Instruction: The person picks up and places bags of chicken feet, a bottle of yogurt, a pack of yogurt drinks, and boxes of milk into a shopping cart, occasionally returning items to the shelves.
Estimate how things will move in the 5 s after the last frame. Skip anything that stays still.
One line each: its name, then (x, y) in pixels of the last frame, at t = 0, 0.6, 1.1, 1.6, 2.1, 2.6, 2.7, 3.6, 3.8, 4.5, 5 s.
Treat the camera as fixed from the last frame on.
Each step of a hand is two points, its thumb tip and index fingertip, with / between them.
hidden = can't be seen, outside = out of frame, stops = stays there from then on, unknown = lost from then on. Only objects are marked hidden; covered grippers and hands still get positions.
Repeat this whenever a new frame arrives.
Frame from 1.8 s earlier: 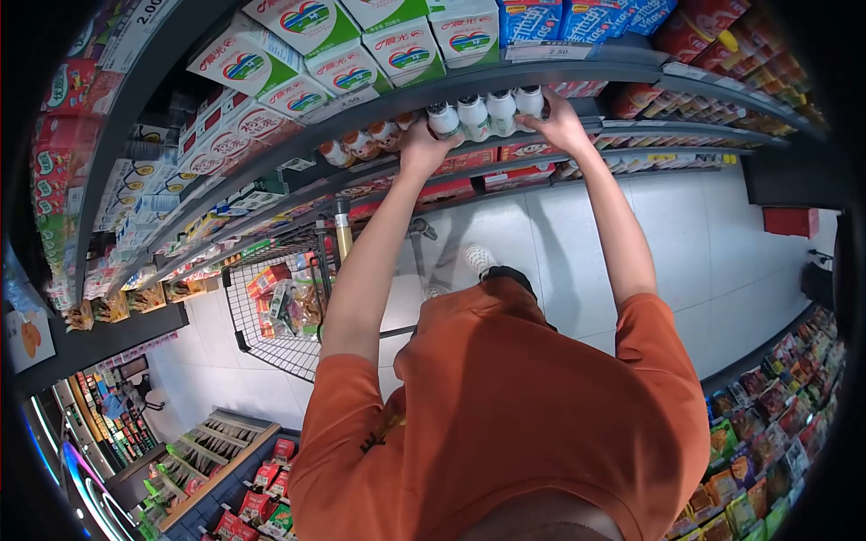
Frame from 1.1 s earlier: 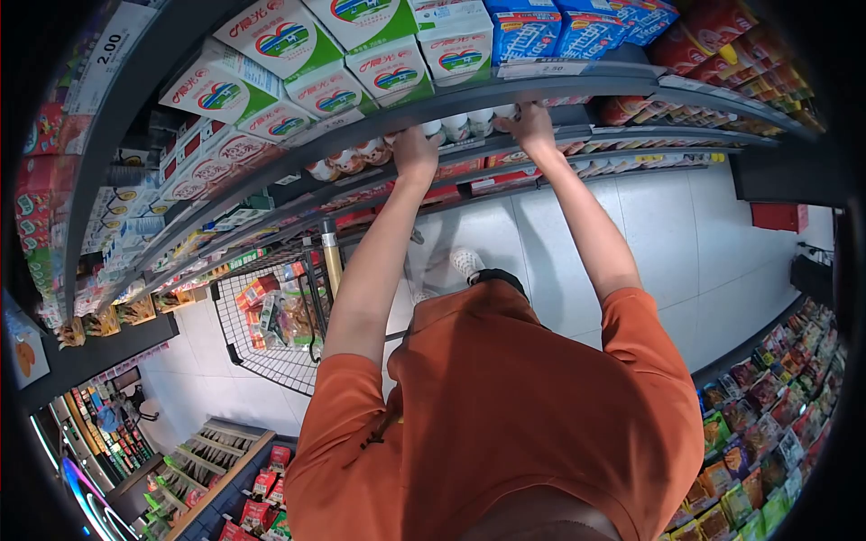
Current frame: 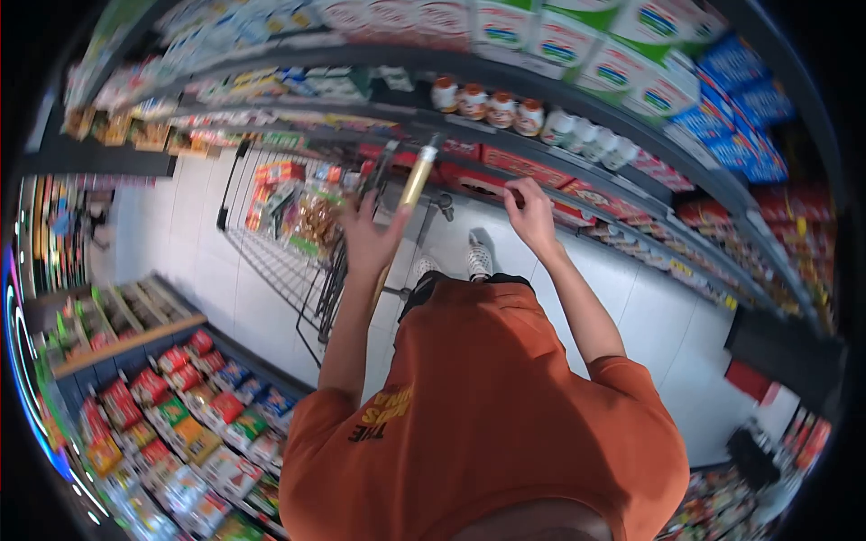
red four-pack of milk boxes: hidden (370, 199) (370, 199) (370, 199) (370, 199) (370, 199) (370, 199) (370, 199) (338, 213) (328, 235) (320, 249)
wire shopping cart: (300, 223) (303, 243) (295, 241) (289, 231) (287, 231) (276, 230) (274, 230) (274, 235) (276, 244) (277, 252) (269, 245)
left hand: (406, 212)/(373, 192) (409, 259)/(415, 257) (382, 273)/(383, 267) (346, 221)/(349, 225) (346, 227)/(345, 232) (327, 224)/(327, 227) (325, 225)/(324, 228) (313, 232)/(316, 233) (299, 233)/(303, 230) (307, 238)/(305, 239) (243, 269)/(248, 258)
right hand: (507, 194)/(508, 188) (373, 230)/(373, 206) (366, 246)/(356, 213) (357, 239)/(349, 210) (345, 226)/(333, 207) (320, 226)/(319, 207) (316, 227)/(313, 207) (307, 241)/(303, 215) (309, 261)/(301, 232) (304, 311)/(302, 296) (295, 246)/(302, 220)

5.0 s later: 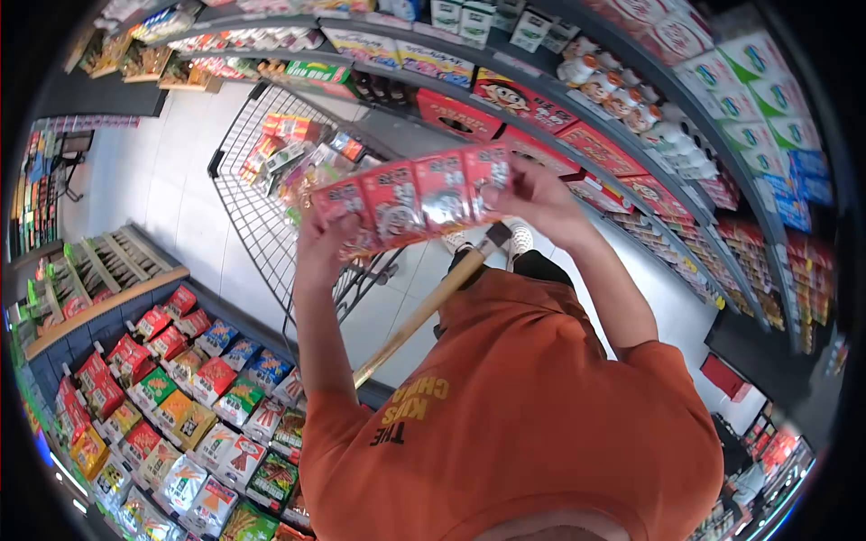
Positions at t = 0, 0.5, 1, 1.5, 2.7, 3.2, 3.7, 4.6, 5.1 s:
red four-pack of milk boxes: (414, 200) (588, 192) (700, 215) (703, 200) (715, 199) (715, 199) (715, 199) hidden hidden
wire shopping cart: (300, 189) (300, 189) (300, 189) (300, 189) (319, 207) (322, 196) (306, 183) (278, 165) (252, 160)
left hand: (352, 217)/(352, 201) (608, 211)/(600, 175) (707, 216)/(706, 198) (705, 209)/(700, 181) (446, 232)/(431, 216) (347, 270)/(346, 274) (310, 228)/(319, 240) (254, 212)/(264, 224) (212, 200)/(222, 215)
right hand: (488, 198)/(480, 165) (664, 226)/(664, 204) (723, 247)/(729, 238) (720, 222)/(730, 217) (516, 255)/(515, 239) (422, 271)/(450, 261) (380, 218)/(412, 211) (319, 159)/(346, 154) (259, 149)/(280, 144)

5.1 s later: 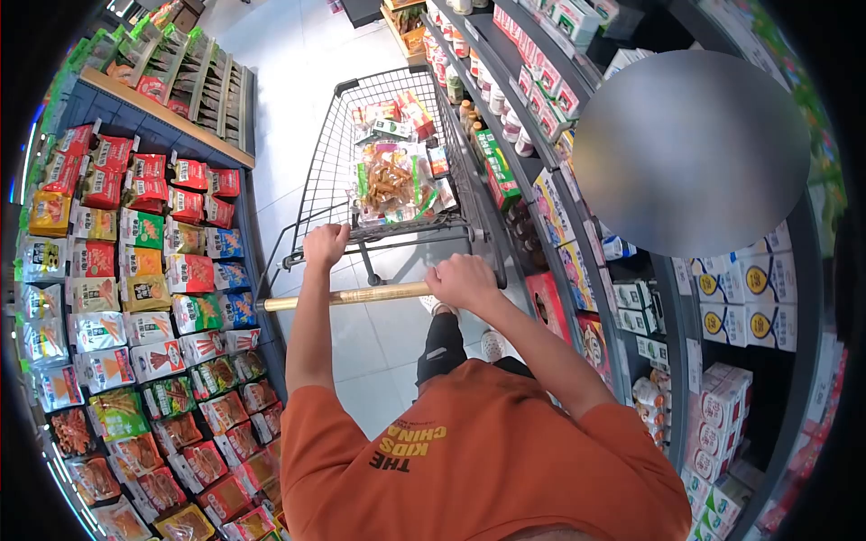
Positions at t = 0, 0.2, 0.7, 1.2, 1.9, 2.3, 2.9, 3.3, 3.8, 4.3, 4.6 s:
wire shopping cart: (390, 176) (363, 146) (333, 88) (342, 47) (331, 24) (311, 22) (299, 22) (302, 18) stops
left hand: (347, 224)/(341, 239) (336, 194)/(332, 205) (326, 129)/(322, 142) (321, 96)/(319, 108) (315, 63)/(313, 75) (316, 52)/(313, 72) (305, 52)/(305, 62) stops
right hand: (433, 271)/(448, 280) (412, 226)/(430, 234) (390, 133)/(405, 143) (383, 80)/(396, 89) (368, 48)/(382, 55) (353, 33)/(364, 39) (338, 27)/(347, 31) stops

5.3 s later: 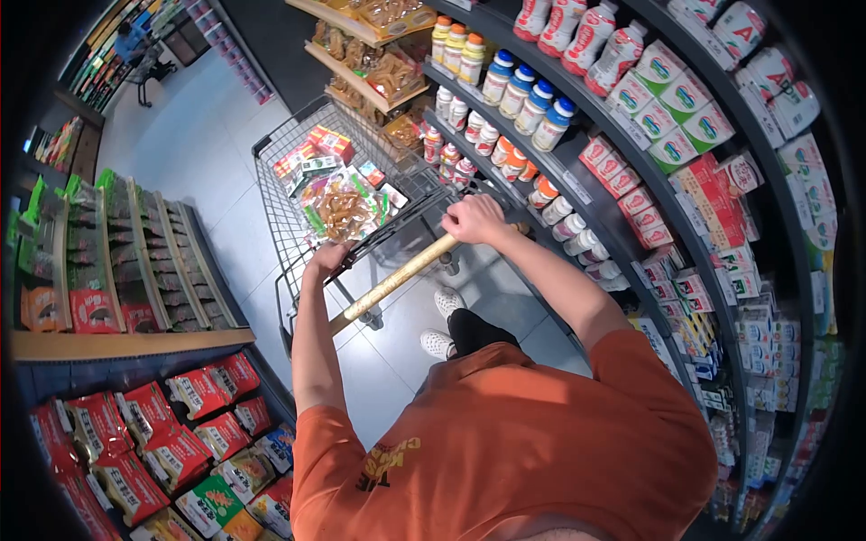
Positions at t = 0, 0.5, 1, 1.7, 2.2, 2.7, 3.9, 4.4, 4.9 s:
wire shopping cart: (338, 199) (340, 199) (342, 196) (345, 196) (350, 200) (355, 202) (358, 185) (351, 161) (325, 141)
left hand: (354, 243)/(352, 255) (354, 244)/(349, 247) (354, 241)/(350, 246) (355, 242)/(350, 248) (357, 245)/(352, 245) (359, 245)/(357, 246) (369, 249)/(366, 264) (359, 226)/(355, 251) (340, 208)/(334, 213)
right hand: (446, 219)/(459, 223) (447, 219)/(459, 224) (447, 220)/(460, 225) (450, 223)/(462, 227) (456, 229)/(467, 233) (459, 231)/(471, 237) (468, 230)/(481, 235) (454, 198)/(465, 203) (420, 166)/(431, 170)

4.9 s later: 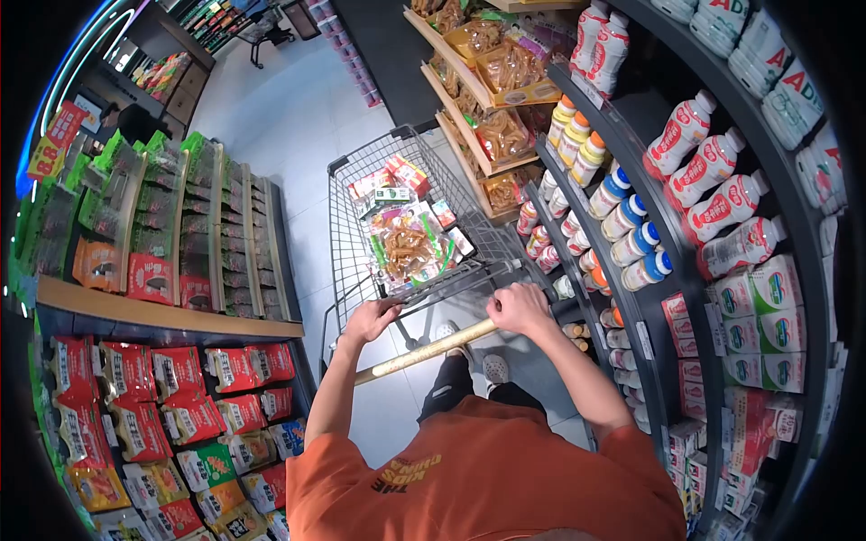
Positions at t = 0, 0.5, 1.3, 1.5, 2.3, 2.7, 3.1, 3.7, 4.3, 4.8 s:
wire shopping cart: (403, 234) (380, 187) (365, 145) (370, 140) (385, 130) (386, 129) stops
left hand: (401, 311)/(397, 304) (379, 270)/(380, 256) (360, 212)/(364, 200) (362, 205)/(363, 195) (362, 191)/(366, 183) (363, 191)/(365, 182) (363, 189)/(365, 180) (361, 188)/(365, 180) (361, 184)/(365, 176) (363, 181)/(367, 172)
right hand: (492, 301)/(502, 305) (466, 243)/(478, 245) (436, 175)/(447, 181) (436, 170)/(446, 176) (437, 158)/(445, 166) (436, 156)/(444, 165) (435, 153)/(444, 161) (435, 150)/(444, 157) stops

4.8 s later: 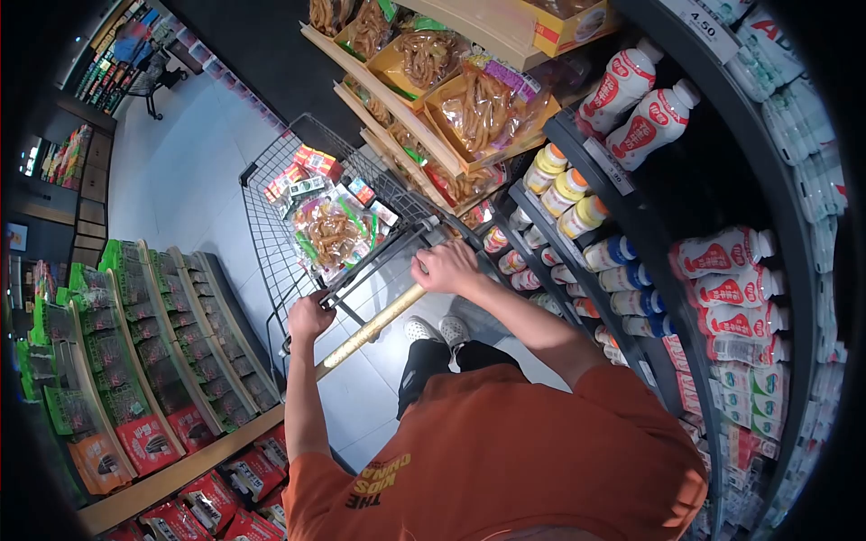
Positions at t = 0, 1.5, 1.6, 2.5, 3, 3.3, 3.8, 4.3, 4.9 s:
wire shopping cart: (330, 222) (329, 229) (329, 228) (308, 222) (301, 213) (303, 213) (310, 207) stops
clear and green bag of chicken feet: (333, 231) (333, 231) (333, 231) (335, 228) (350, 238) (349, 231) (315, 184) (385, 185) (445, 64)
left hand: (330, 309)/(327, 292) (338, 313)/(332, 295) (340, 314)/(333, 295) (308, 241)/(307, 246) (320, 251)/(305, 258) (316, 251)/(315, 256) (259, 175)/(262, 181) (280, 150)/(286, 146) (360, 250)/(359, 247)
right hand: (416, 263)/(427, 265) (423, 259)/(436, 260) (425, 260)/(438, 261) (421, 256)/(432, 256) (420, 253)/(425, 251) (421, 254)/(428, 253) (385, 216)/(396, 207) (363, 141)/(368, 135) (428, 48)/(437, 41)

